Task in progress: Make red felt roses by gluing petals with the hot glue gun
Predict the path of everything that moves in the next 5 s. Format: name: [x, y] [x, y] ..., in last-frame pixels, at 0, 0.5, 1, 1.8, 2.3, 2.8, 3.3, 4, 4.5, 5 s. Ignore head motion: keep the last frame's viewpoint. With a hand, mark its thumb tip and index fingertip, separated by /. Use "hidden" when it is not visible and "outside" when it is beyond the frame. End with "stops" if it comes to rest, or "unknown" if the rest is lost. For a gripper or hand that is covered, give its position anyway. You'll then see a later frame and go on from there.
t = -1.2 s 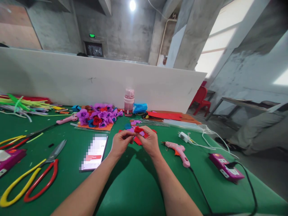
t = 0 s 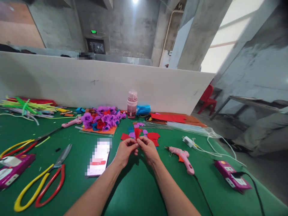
red felt rose bud on a stem: [137, 133] [136, 132] [131, 129] [136, 130] [137, 134] [144, 144] [144, 148] stops
red felt petal: [143, 146] [143, 146] [143, 146] [143, 145] [145, 147] [145, 167] [145, 167] [145, 167] [143, 169] [141, 168]
pink hot glue gun: [183, 155] [183, 155] [183, 155] [183, 155] [183, 155] [183, 155] [183, 155] [191, 164] [171, 168] [159, 166]
left hand: [140, 144]/[137, 145] [139, 142]/[136, 143] [134, 138]/[133, 139] [137, 140]/[135, 141] [142, 144]/[139, 141] [143, 154]/[141, 155] [140, 158]/[140, 159] stops
right hand: [137, 140]/[137, 141] [180, 143]/[177, 145] [185, 150]/[188, 154] [148, 147]/[148, 147] [150, 146]/[149, 142] [149, 167]/[150, 166] [194, 160]/[194, 168] [192, 176]/[186, 170] [172, 173]/[164, 174] [160, 174]/[156, 172]

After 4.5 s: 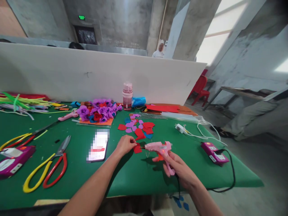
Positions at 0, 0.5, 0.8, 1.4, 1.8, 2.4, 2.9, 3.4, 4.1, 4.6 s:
pink hot glue gun: [162, 149] [152, 148] [150, 146] [149, 146] [148, 146] [148, 146] [148, 146] [148, 146] [149, 146] [151, 145]
right hand: [162, 152]/[156, 155] [153, 154]/[150, 153] [151, 152]/[149, 153] [149, 151]/[151, 154] [149, 151]/[151, 154] [149, 152]/[151, 155] [149, 152]/[150, 154] [148, 152]/[150, 154] [150, 152]/[151, 153] [153, 151]/[154, 152]

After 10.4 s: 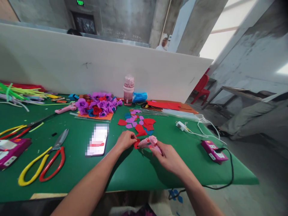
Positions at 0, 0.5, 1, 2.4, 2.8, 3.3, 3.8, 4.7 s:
red felt rose bud on a stem: [142, 134] [142, 134] [141, 134] [134, 116] [130, 112] [136, 110] [142, 115] [142, 116]
red felt petal: [137, 145] [137, 144] [137, 144] [135, 127] [141, 121] [144, 117] stops
pink hot glue gun: [151, 142] [148, 142] [152, 141] [172, 135] stops
left hand: [136, 140]/[136, 141] [136, 140]/[136, 141] [137, 140]/[136, 141] [135, 123]/[132, 124] [135, 119]/[133, 122] [135, 119]/[135, 119] [140, 122]/[139, 123] [141, 124]/[140, 124]
right hand: [152, 148]/[152, 149] [150, 149]/[150, 150] [154, 147]/[153, 147] [136, 124]/[138, 129] [142, 120]/[141, 123] [146, 118]/[144, 121] stops

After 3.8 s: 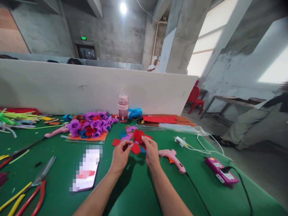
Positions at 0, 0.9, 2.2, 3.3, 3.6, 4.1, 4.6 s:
right hand: [141, 137]/[140, 142] [141, 137]/[138, 143] [139, 137]/[135, 141] [137, 138]/[134, 140] stops

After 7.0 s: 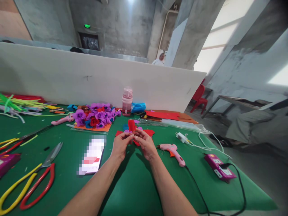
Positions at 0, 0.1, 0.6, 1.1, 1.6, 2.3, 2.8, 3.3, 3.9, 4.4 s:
red felt rose bud on a stem: [131, 125] [132, 125] [134, 126] [136, 127] [138, 126] [134, 128] [133, 128] [133, 128] [131, 126] [130, 126]
red felt petal: [132, 127] [133, 127] [135, 127] [136, 128] [139, 127] [135, 129] [134, 129] [134, 129] [132, 127] [131, 127]
right hand: [135, 136]/[136, 129] [135, 136]/[136, 130] [137, 135]/[137, 130] [135, 135]/[136, 131] [137, 133]/[138, 131] [134, 135]/[135, 132] [134, 136]/[136, 133] [134, 136]/[137, 135] [134, 135]/[135, 132] [133, 135]/[132, 130]

